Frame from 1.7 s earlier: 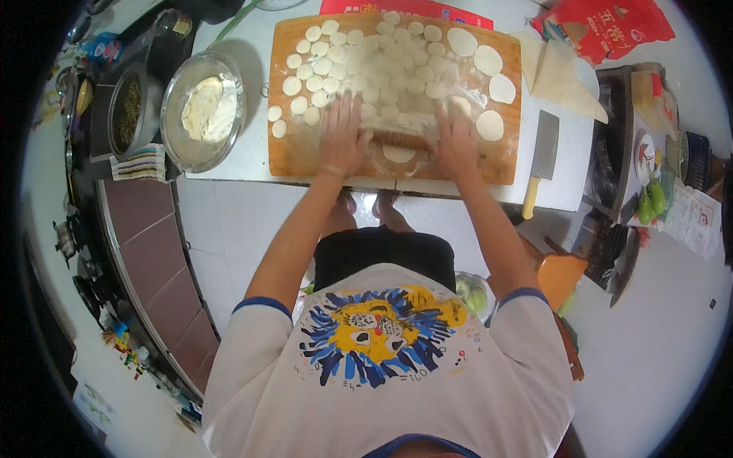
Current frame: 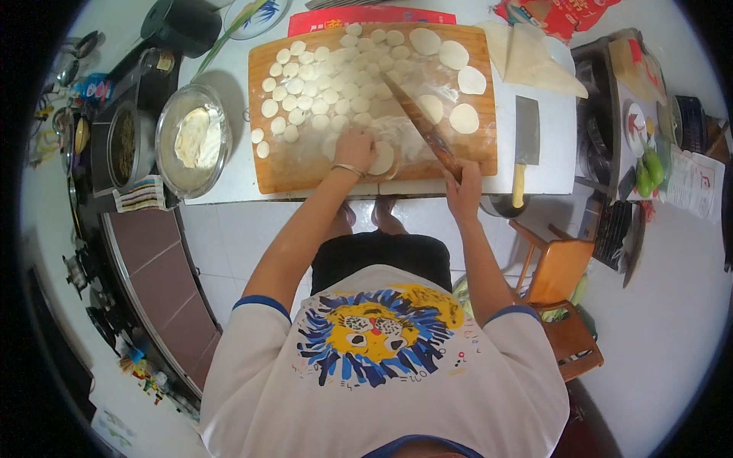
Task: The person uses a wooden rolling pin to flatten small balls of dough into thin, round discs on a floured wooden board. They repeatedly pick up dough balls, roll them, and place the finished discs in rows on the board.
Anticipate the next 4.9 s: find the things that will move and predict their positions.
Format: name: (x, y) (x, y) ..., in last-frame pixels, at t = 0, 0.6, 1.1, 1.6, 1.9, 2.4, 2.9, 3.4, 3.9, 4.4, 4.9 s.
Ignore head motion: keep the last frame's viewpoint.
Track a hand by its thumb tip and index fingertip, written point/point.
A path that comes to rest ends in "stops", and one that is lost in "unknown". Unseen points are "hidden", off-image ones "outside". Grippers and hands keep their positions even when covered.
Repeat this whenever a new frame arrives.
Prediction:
wooden rolling pin: (426, 129) (458, 131) (462, 125) (426, 133) (381, 168) (369, 154) (376, 152) (393, 134) (377, 156) (369, 177) (379, 158)
round piece of dough: (379, 158) (413, 128) (427, 69) stops
round piece of dough: (402, 68) (402, 68) (394, 68) (378, 163) (378, 162) (378, 162) (378, 162) (382, 161) (374, 169) stops
left hand: (375, 153)/(370, 143) (416, 118)/(411, 113) (398, 74)/(396, 69) (380, 164)/(381, 152) (340, 170)/(329, 145) (338, 149)/(321, 122) (351, 164)/(330, 146) (383, 172)/(385, 152) (348, 172)/(324, 139) (344, 207)/(326, 176) (375, 168)/(375, 156)
right hand: (446, 173)/(456, 162) (466, 178)/(476, 173) (467, 174)/(477, 170) (446, 175)/(458, 165) (417, 182)/(422, 163) (398, 141)/(401, 109) (413, 173)/(417, 157) (430, 167)/(436, 153) (413, 147)/(416, 116) (404, 178)/(401, 148) (407, 171)/(410, 155)

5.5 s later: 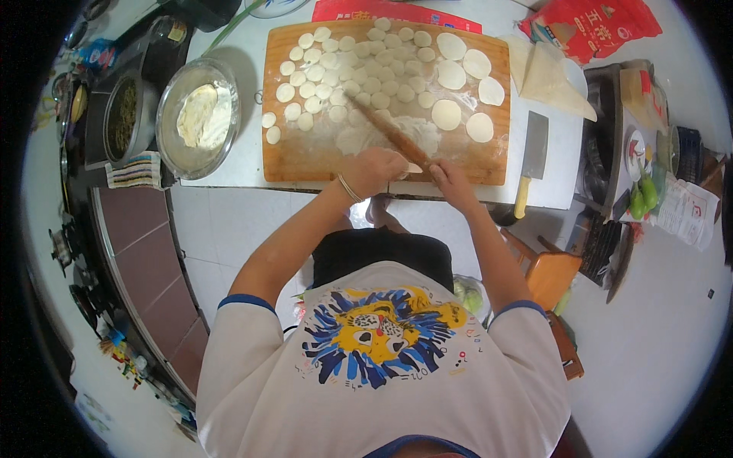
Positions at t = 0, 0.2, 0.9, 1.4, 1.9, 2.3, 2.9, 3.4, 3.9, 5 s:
wooden rolling pin: (395, 136) (433, 108) (439, 125) (421, 149) (392, 167) (380, 158) (418, 124) (446, 130) (410, 154) (392, 158)
round piece of dough: (411, 168) (413, 148) (404, 144) (397, 154) (397, 154) (397, 154) (396, 152) (398, 159) (391, 146) (391, 146)
left hand: (401, 174)/(401, 169) (412, 157)/(412, 146) (416, 172)/(412, 134) (376, 170)/(363, 135) (357, 184)/(343, 150) (348, 179)/(332, 147) (397, 156)/(400, 141) (400, 151)/(399, 144) (361, 165)/(354, 149) (364, 191)/(361, 158)
right hand: (429, 169)/(427, 168) (459, 155)/(454, 150) (464, 170)/(468, 162) (453, 175)/(461, 160) (424, 175)/(432, 142) (413, 157)/(420, 125) (445, 160)/(456, 146) (461, 176)/(473, 166) (443, 180)/(450, 163) (431, 170)/(433, 154)

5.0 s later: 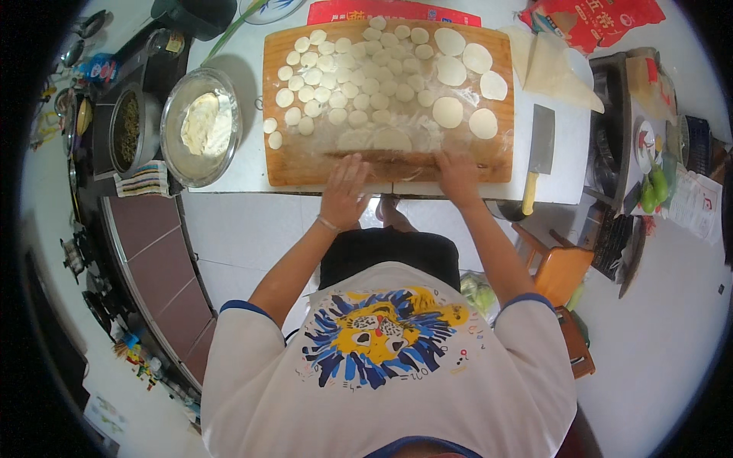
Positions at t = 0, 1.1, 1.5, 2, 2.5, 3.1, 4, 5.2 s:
wooden rolling pin: (395, 158) (518, 145) (482, 131) (392, 163) (386, 145) (386, 138) (408, 151) (390, 164)
round piece of dough: (391, 143) (496, 148) stops
round piece of dough: (426, 98) (426, 98) (414, 116) (391, 158) stops
left hand: (368, 192)/(364, 159) (487, 139)/(490, 129) (409, 127)/(415, 112) (357, 162)/(348, 133) (355, 140)/(339, 109) (380, 165)/(365, 145) (371, 159)/(362, 132) (355, 171)/(343, 139)
right hand: (436, 168)/(437, 153) (506, 196)/(517, 191) (483, 185)/(495, 176) (423, 179)/(427, 160) (414, 136)/(424, 103) (425, 169)/(433, 157) (447, 174)/(453, 157) (430, 162)/(440, 136)

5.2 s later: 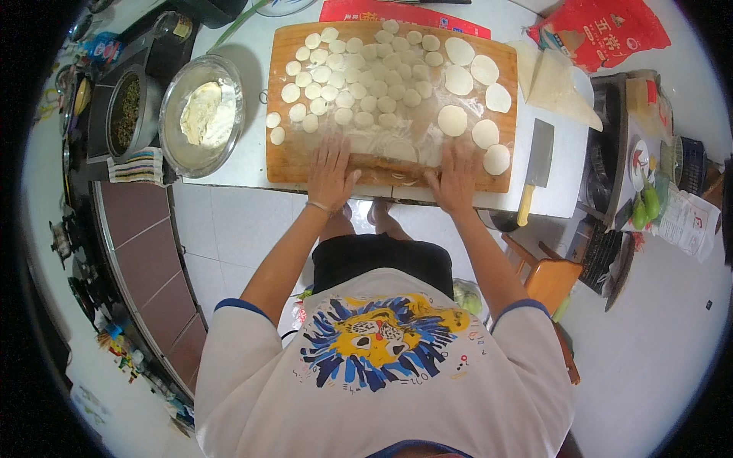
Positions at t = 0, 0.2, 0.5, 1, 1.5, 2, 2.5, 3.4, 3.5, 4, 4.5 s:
wooden rolling pin: (392, 166) (393, 147) (425, 120) (387, 159) (388, 146) (427, 134) (397, 150) (422, 134) (412, 152) (390, 169) (450, 123)
round piece of dough: (397, 151) (397, 151) (397, 152) (394, 155) (394, 155) (402, 158) (399, 159) (401, 160) (397, 157) (397, 157) (439, 146)
left hand: (356, 171)/(346, 137) (358, 149)/(339, 126) (408, 165)/(399, 141) (354, 163)/(347, 130) (354, 148)/(335, 120) (390, 172)/(400, 146) (361, 153)/(350, 117) (393, 180)/(397, 151) (367, 184)/(365, 153) (357, 182)/(342, 149) (433, 182)/(435, 149)
right hand: (431, 167)/(443, 142) (429, 167)/(435, 151) (455, 167)/(464, 155) (422, 165)/(428, 144) (425, 168)/(430, 154) (458, 171)/(467, 158) (436, 148)/(451, 117) (455, 165)/(464, 152) (449, 174)/(454, 160) (429, 174)/(431, 152) (470, 169)/(481, 156)

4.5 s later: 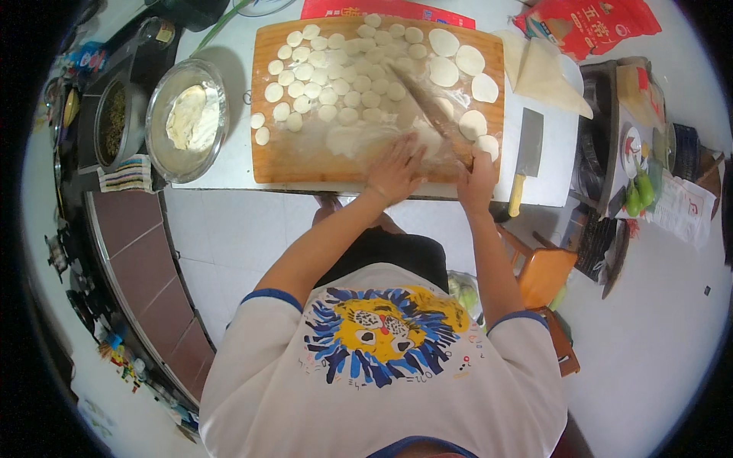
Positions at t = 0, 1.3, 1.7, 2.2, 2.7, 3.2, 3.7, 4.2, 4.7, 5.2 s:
wooden rolling pin: (436, 118) (364, 157) (373, 154) (395, 137) (372, 160) (368, 169) (378, 146) (387, 131) (364, 136) (368, 125)
round piece of dough: (372, 116) (372, 116) (372, 116) (367, 156) (363, 157) (363, 157) (371, 152) (363, 154) stops
left hand: (421, 178)/(422, 145) (333, 160)/(317, 125) (332, 156)/(312, 130) (367, 177)/(366, 149) (338, 165)/(326, 130) (333, 179)/(321, 147) (366, 153)/(370, 139) (354, 147)/(354, 131) (326, 128)/(313, 99) (340, 158)/(323, 139)
right hand: (458, 163)/(468, 150) (398, 151)/(407, 120) (403, 164)/(404, 149) (432, 166)/(438, 148) (402, 159)/(414, 124) (403, 168)/(413, 136) (408, 161)/(417, 148) (423, 166)/(434, 156) (400, 121)/(408, 93) (414, 155)/(419, 142)

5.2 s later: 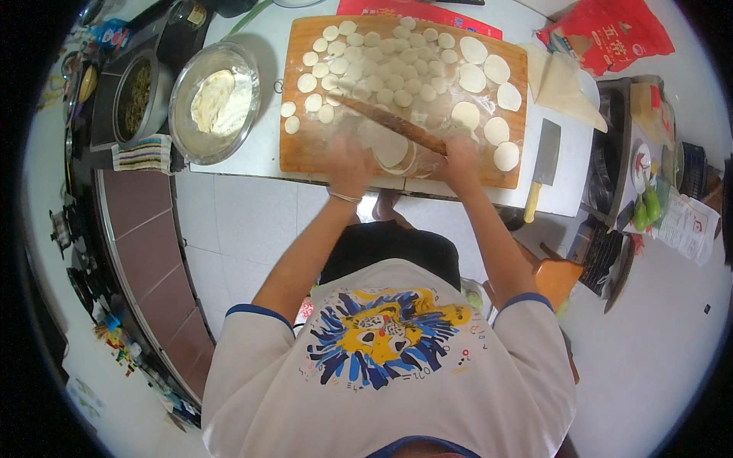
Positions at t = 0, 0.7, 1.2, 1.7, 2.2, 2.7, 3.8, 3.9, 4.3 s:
wooden rolling pin: (395, 124) (385, 151) (389, 137) (421, 112) (440, 124) (447, 122) (435, 130) (427, 139) (400, 144)
round piece of dough: (391, 150) (391, 150) (391, 150) (398, 151) (398, 155) (363, 148) (314, 144) stops
round piece of dough: (292, 125) (292, 125) (292, 125) (292, 125) (292, 125) (292, 125) (400, 155) stops
left hand: (367, 154)/(350, 134) (356, 156)/(341, 126) (355, 133)/(337, 104) (395, 154)/(403, 134) (394, 145)/(392, 139) (350, 142)/(350, 136) (400, 156)/(400, 146) (388, 146)/(386, 128) (369, 152)/(363, 115)
right hand: (438, 156)/(444, 143) (421, 146)/(426, 125) (417, 127)/(426, 100) (452, 149)/(466, 141) (461, 170)/(474, 164) (463, 169)/(478, 164) (451, 180)/(466, 177) (450, 183)/(464, 177) (428, 158)/(446, 131)

